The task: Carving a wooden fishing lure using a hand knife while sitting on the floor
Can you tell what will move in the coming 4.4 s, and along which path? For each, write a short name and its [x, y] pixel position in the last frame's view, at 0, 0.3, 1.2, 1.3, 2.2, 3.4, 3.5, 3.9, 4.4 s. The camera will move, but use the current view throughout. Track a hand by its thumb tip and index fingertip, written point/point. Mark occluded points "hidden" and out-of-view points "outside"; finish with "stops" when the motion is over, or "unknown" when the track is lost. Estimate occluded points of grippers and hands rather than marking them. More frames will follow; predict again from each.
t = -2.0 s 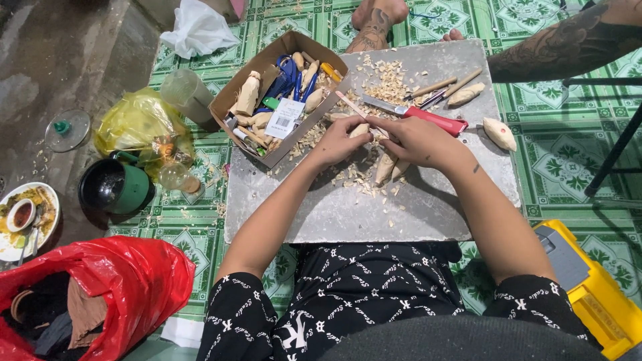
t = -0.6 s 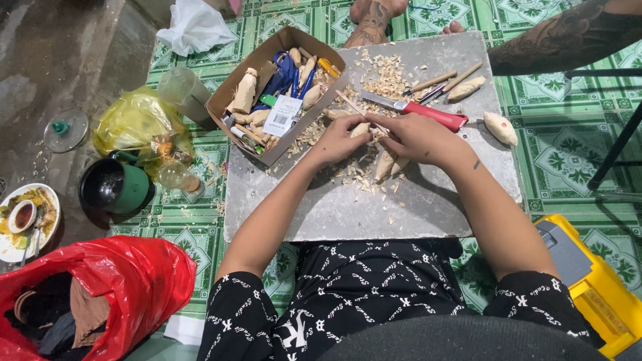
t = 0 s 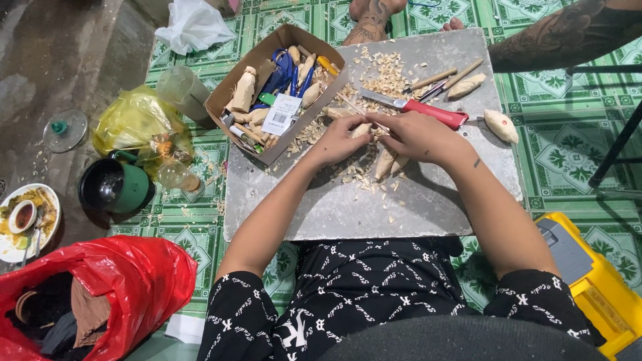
thin flat pinkish sanding stick: [362, 113] [364, 115] [369, 120] stops

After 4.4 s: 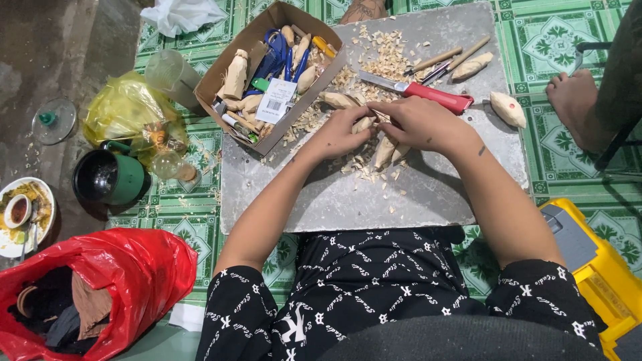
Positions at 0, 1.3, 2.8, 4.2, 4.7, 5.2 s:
small carved wooden lure body: [363, 124] [363, 126] [354, 105] [349, 99] [346, 97] [343, 96]
thin flat pinkish sanding stick: [369, 109] [370, 110] [355, 88] [351, 89] stops
left hand: [378, 130]/[380, 120] [379, 133]/[377, 122] [368, 108]/[369, 97] [360, 98]/[360, 98] [355, 95]/[356, 90] [349, 93]/[348, 89]
right hand: [383, 126]/[371, 108] [383, 128]/[371, 110] [385, 107]/[364, 92] [381, 117]/[358, 94] [380, 122]/[357, 96] [382, 124]/[356, 97]

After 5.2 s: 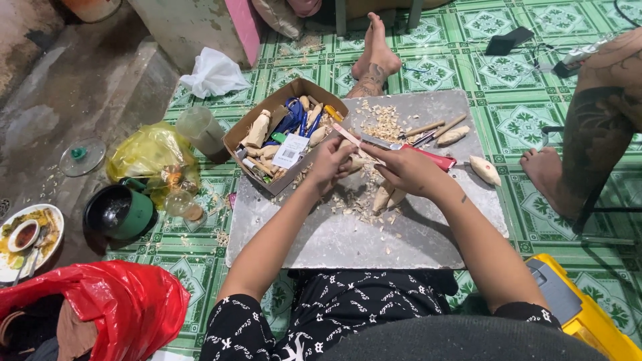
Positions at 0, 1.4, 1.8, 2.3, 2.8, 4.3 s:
left hand: [354, 147]/[353, 144] [362, 151]/[360, 148] [367, 158]/[365, 154] [363, 153]/[363, 146] [362, 154]/[363, 144] [361, 152]/[359, 139]

